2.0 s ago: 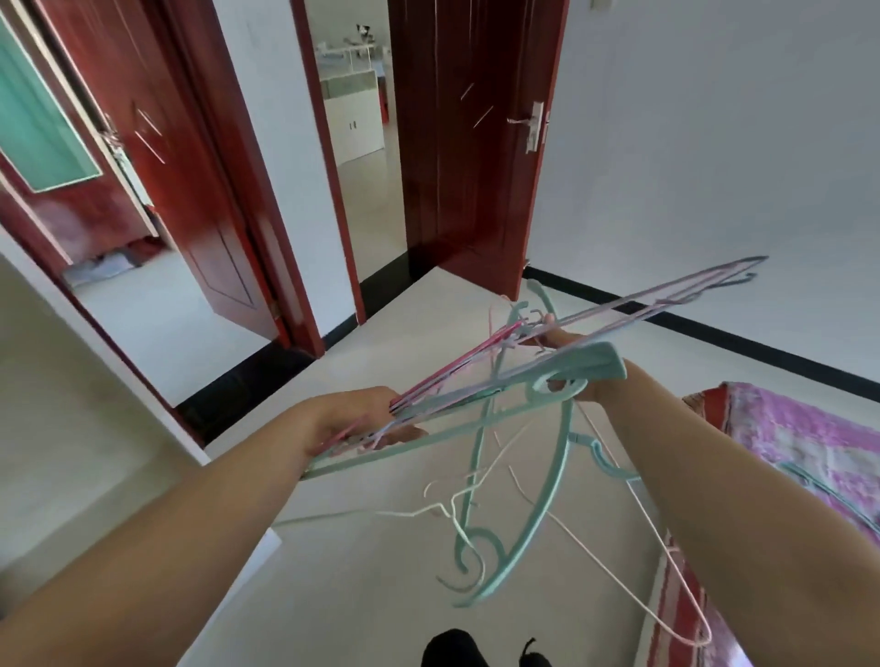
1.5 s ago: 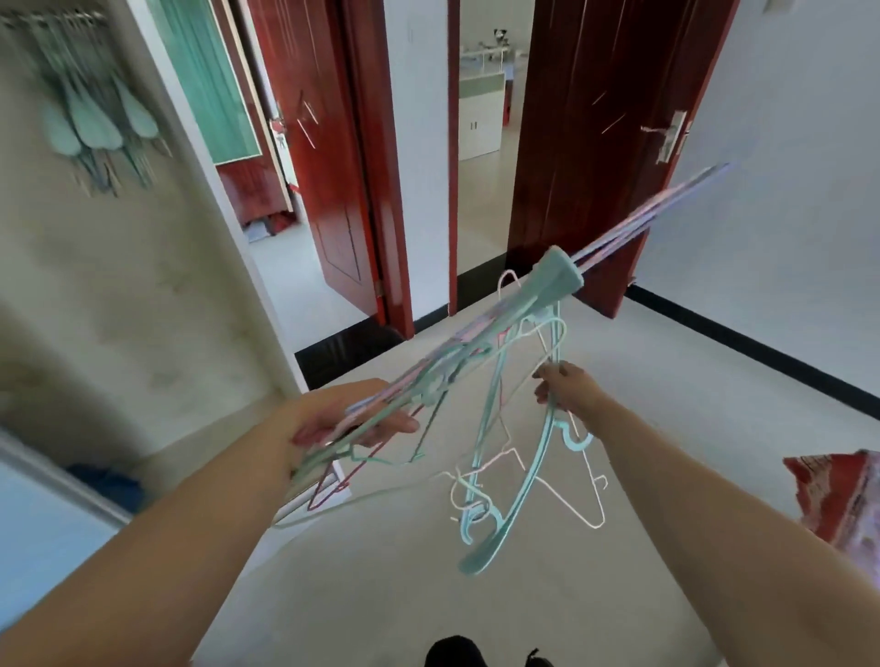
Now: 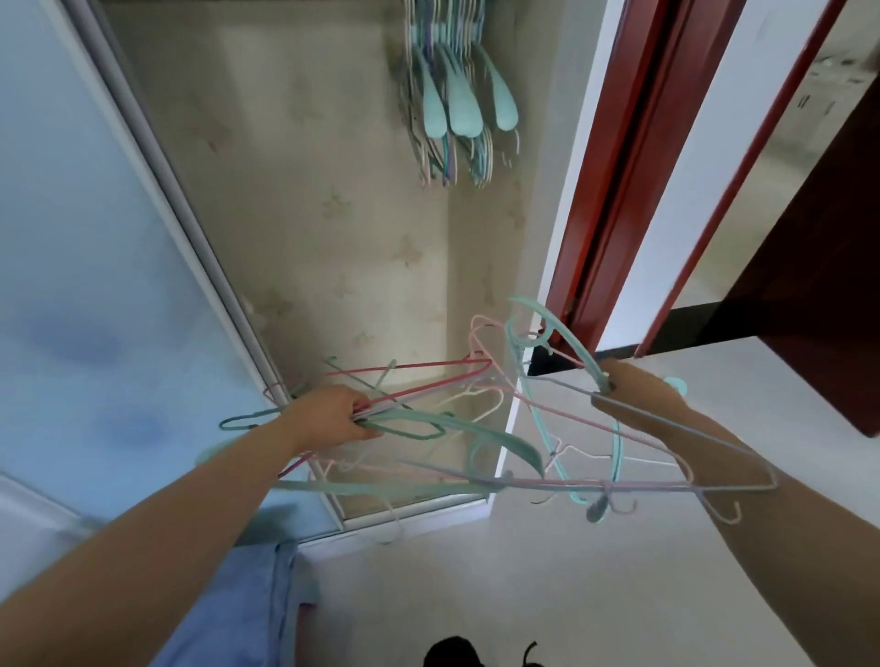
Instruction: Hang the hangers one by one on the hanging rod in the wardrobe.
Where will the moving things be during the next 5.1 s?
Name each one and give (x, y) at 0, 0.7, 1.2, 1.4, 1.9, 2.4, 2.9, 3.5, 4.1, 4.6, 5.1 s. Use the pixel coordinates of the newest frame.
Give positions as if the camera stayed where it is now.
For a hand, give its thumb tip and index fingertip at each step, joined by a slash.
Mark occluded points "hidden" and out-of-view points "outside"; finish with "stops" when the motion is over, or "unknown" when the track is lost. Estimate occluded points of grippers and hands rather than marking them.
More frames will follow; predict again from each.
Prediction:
bunch of assorted hangers: (392, 419) (391, 425) (387, 409) (386, 415) (393, 418) (380, 424) (387, 423) (402, 437) (409, 415) (344, 411) (289, 397)
wide mint plastic hanger: (577, 399) (563, 427) (552, 375) (544, 384) (566, 394) (572, 388) (572, 369) (612, 364) (574, 364) (465, 332) (415, 328)
pale pink wire hanger: (612, 461) (649, 423) (623, 382) (586, 380) (548, 445) (572, 487) (604, 474) (577, 490) (588, 500) (440, 427) (365, 442)
lavender wire hanger: (605, 447) (504, 523) (525, 497) (531, 514) (554, 513) (546, 517) (556, 508) (561, 504) (465, 295) (325, 246) (291, 225)
pink wire hanger: (564, 426) (484, 519) (500, 494) (505, 511) (517, 513) (514, 515) (524, 507) (523, 502) (453, 313) hidden hidden
wide mint plastic hanger: (399, 447) (382, 465) (387, 454) (384, 460) (401, 469) (385, 470) (396, 471) (413, 481) (399, 447) (342, 430) (279, 404)
cream wire hanger: (426, 440) hidden hidden hidden hidden (429, 453) (438, 440) (440, 441) (455, 452) (386, 419) (338, 393)
left hand: (377, 428)/(360, 425) (364, 450)/(374, 437) (364, 435)/(368, 419) (368, 426)/(365, 421) (365, 439)/(366, 432) (342, 460)/(352, 441) (367, 428)/(362, 430) (378, 446)/(375, 448) (402, 442)/(405, 456) (382, 413)/(377, 419) (309, 382)/(318, 393)
right hand: (592, 393)/(597, 380) (563, 413)/(537, 408) (553, 374)/(545, 363) (551, 379)/(544, 364) (535, 358)/(537, 367) (545, 332)/(545, 356) (564, 319)/(570, 343) (608, 314)/(618, 342) (582, 320)/(586, 343) (479, 273)/(478, 296) (421, 259)/(423, 282)

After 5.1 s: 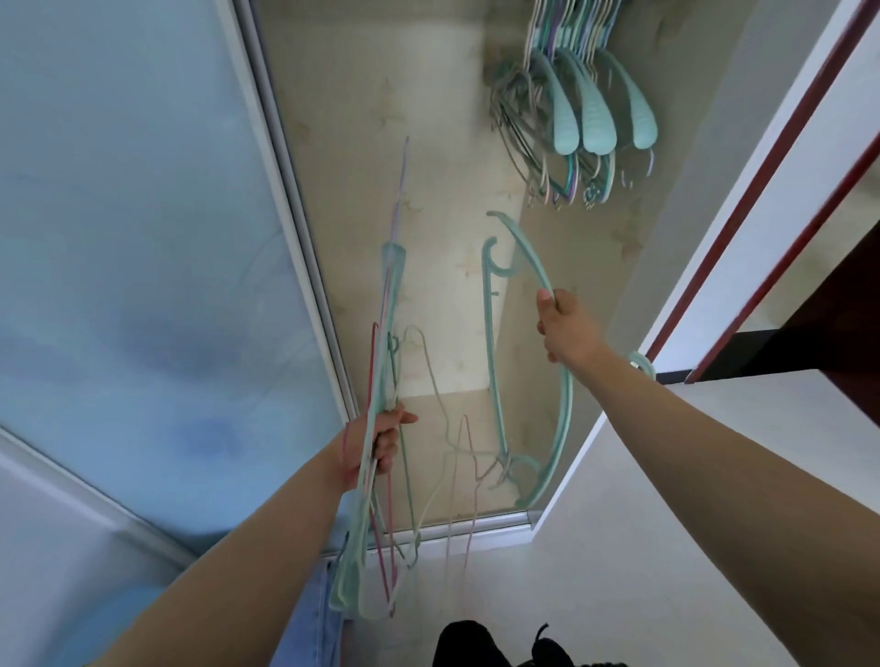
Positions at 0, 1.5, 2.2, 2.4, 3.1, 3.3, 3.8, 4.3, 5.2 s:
bunch of assorted hangers: (381, 426) hidden hidden (443, 397) (434, 408) (427, 397) (443, 369) (442, 363) (456, 346)
wide mint plastic hanger: (529, 364) (536, 324) (545, 350) (547, 366) (531, 342) (553, 350) (524, 420) (510, 374) (536, 312)
pale pink wire hanger: (470, 488) hidden hidden (528, 458) (509, 472) (467, 454) (505, 451) (499, 471) (507, 400)
lavender wire hanger: (396, 241) hidden hidden (447, 173) (454, 224) (453, 242) (417, 193) (357, 227) (409, 202)
wide mint plastic hanger: (371, 433) hidden hidden (433, 402) (434, 408) (425, 404) (443, 369) (440, 330) (459, 334)
cream wire hanger: (433, 426) hidden hidden (479, 362) (468, 388) (437, 479) hidden hidden hidden
right hand: (542, 289)/(543, 314) (594, 251)/(597, 273) (600, 278)/(606, 301) (604, 289)/(610, 312) (591, 250)/(583, 285) (604, 250)/(587, 279) (535, 310)/(527, 342) (574, 359)/(572, 382) (576, 344)/(560, 332)

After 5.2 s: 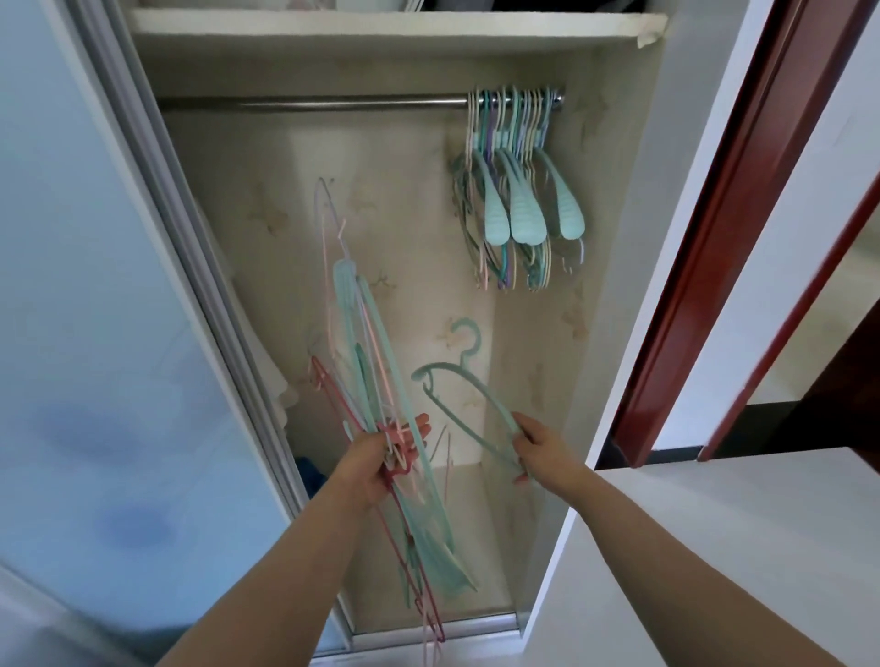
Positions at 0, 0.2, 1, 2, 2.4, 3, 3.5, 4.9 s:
bunch of assorted hangers: (388, 433) (369, 409) (339, 338) (325, 390) (320, 386) (336, 409) (342, 406) (323, 356)
wide mint plastic hanger: (467, 399) (429, 331) (417, 175) (439, 183) stops
pale pink wire hanger: (440, 495) (413, 465) (331, 382) (411, 463) (417, 490) (425, 506) (506, 527) (377, 195)
lavender wire hanger: (341, 289) (336, 260) (319, 185) (338, 192) (282, 241) (333, 334) (362, 327) (317, 268)
pink wire hanger: hidden hidden (345, 262) hidden hidden hidden (380, 355) (356, 294)
wide mint plastic hanger: (392, 419) (380, 402) (345, 339) (320, 370) (316, 366) (366, 386) (371, 401) (361, 356)
cream wire hanger: hidden hidden hidden (381, 397) (368, 421) (386, 438) hidden hidden
left hand: (416, 432)/(420, 420) (397, 409)/(400, 397) (360, 345)/(373, 333) (361, 382)/(345, 377) (333, 371)/(335, 377) (355, 384)/(363, 386) (367, 384)/(370, 387) (343, 335)/(353, 327)
right hand: (515, 433)/(502, 418) (462, 369)/(470, 339) (433, 202)/(451, 180) (467, 420)/(476, 428) (499, 453)/(530, 466) (529, 454)/(552, 486) (555, 517)/(569, 519) (455, 225)/(453, 207)

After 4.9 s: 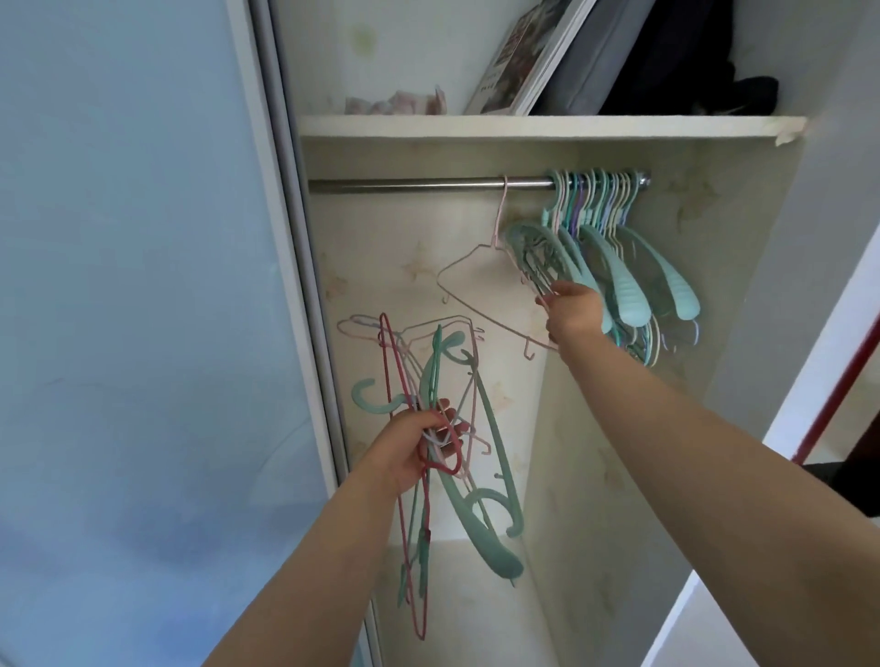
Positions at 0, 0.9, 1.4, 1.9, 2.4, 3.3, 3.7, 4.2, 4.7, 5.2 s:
bunch of assorted hangers: (426, 447) (465, 519) (479, 556) (471, 554) (468, 564) (434, 526) (438, 466) (442, 468) (455, 477) (454, 518)
pale pink wire hanger: (498, 282) (541, 305) (541, 305) (541, 305) (541, 305) (541, 305) (541, 305) (541, 305) (541, 305) hidden
lavender wire hanger: (419, 351) (467, 414) (477, 462) (470, 470) (509, 483) (519, 396) (506, 267) (559, 284) (537, 297) (537, 297)
pink wire hanger: (461, 378) (512, 442) (470, 441) (456, 450) (485, 519) (452, 476) (464, 418) (477, 412) (490, 465) (516, 385)
wide mint plastic hanger: (467, 447) (501, 543) (504, 596) (503, 601) (486, 612) (466, 549) (475, 480) (474, 474) (482, 478) (472, 504)
left hand: (447, 424)/(457, 414) (472, 442)/(476, 459) (464, 481)/(496, 502) (491, 498)/(504, 511) (494, 537)/(495, 543) (451, 480)/(455, 484) (456, 408)/(462, 413) (457, 406)/(469, 418) (465, 422)/(479, 424) (457, 456)/(476, 470)
right hand: (560, 307)/(552, 287) (456, 493)/(477, 486) (479, 498)/(492, 528) (498, 500)/(498, 522) (544, 433)/(560, 446) (589, 426)/(589, 427) (579, 293)/(563, 297) (609, 314)/(614, 311) (482, 502)/(491, 521) (565, 412)/(554, 426)

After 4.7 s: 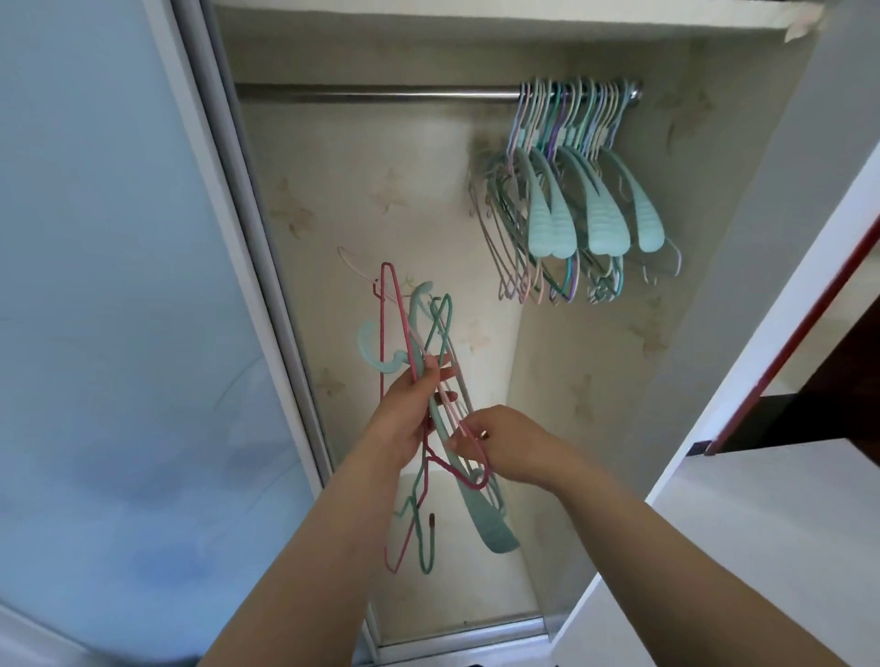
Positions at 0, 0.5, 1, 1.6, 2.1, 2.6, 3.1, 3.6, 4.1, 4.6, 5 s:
bunch of assorted hangers: (424, 413) (423, 451) (403, 433) (402, 403) (413, 425) (429, 432) (422, 466) (415, 473) (407, 478) (399, 439) (394, 391)
pink wire hanger: (454, 399) (478, 315) (474, 247) (505, 208) (510, 224) (510, 224) (510, 224) (510, 224) (510, 224) (510, 224) hidden
wide mint plastic hanger: (451, 413) (441, 437) (426, 412) (424, 373) (431, 397) (458, 419) (475, 341) (508, 323) (507, 333) (497, 296) (475, 190)
cream wire hanger: hidden (427, 383) (412, 399) (422, 375) (433, 397) (443, 430) (454, 465) (429, 487) (427, 477) (430, 437) (421, 377)
left hand: (433, 358)/(449, 361) (426, 393)/(446, 405) (405, 372)/(413, 383) (404, 342)/(412, 350) (414, 357)/(419, 364) (423, 364)/(442, 380) (435, 390)/(452, 410) (428, 404)/(449, 418) (411, 413)/(430, 419) (396, 360)/(421, 363) (415, 306)/(419, 311)
right hand: (449, 436)/(458, 453) (534, 346)/(523, 360) (547, 285)/(525, 303) (564, 250)/(547, 259) (454, 420)/(479, 395) (466, 451)/(490, 413) (501, 423)/(531, 363) (558, 409)/(563, 334) (575, 399)/(566, 312) (515, 309)/(514, 336) (480, 177)/(474, 210)

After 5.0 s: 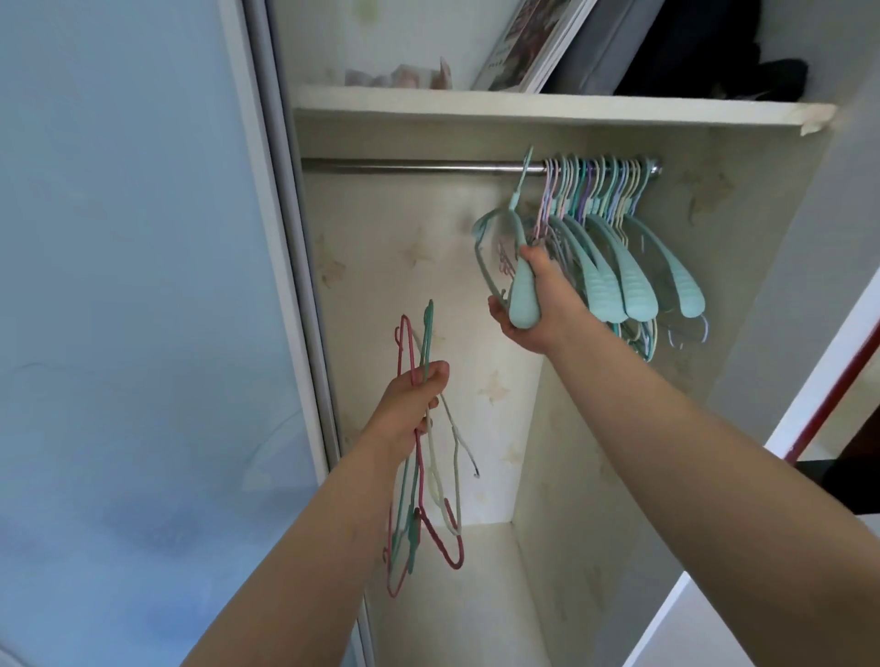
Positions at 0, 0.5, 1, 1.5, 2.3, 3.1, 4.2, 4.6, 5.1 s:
bunch of assorted hangers: (419, 447) (410, 423) (421, 454) (448, 541) (408, 577) (393, 554) (428, 437) (440, 440) (440, 495)
wide mint plastic hanger: (509, 261) (521, 255) (546, 267) stops
cream wire hanger: (447, 433) (425, 403) (442, 427) (485, 496) (491, 511) (496, 467) (511, 257) (525, 272) (525, 272)
left hand: (444, 362)/(447, 367) (408, 350)/(428, 346) (427, 381)/(433, 375) (484, 479)/(484, 459) (416, 479)/(437, 506) (398, 473)/(403, 506) (418, 336)/(432, 332) (422, 342)/(436, 339) (433, 357)/(441, 394)
right hand: (511, 246)/(504, 274) (524, 242)/(520, 263) (487, 395)/(489, 431) (501, 372)/(504, 387) (491, 395)/(493, 390) (472, 382)/(496, 392) (522, 300)/(519, 298) (526, 350)/(531, 309) (475, 416)/(476, 377)

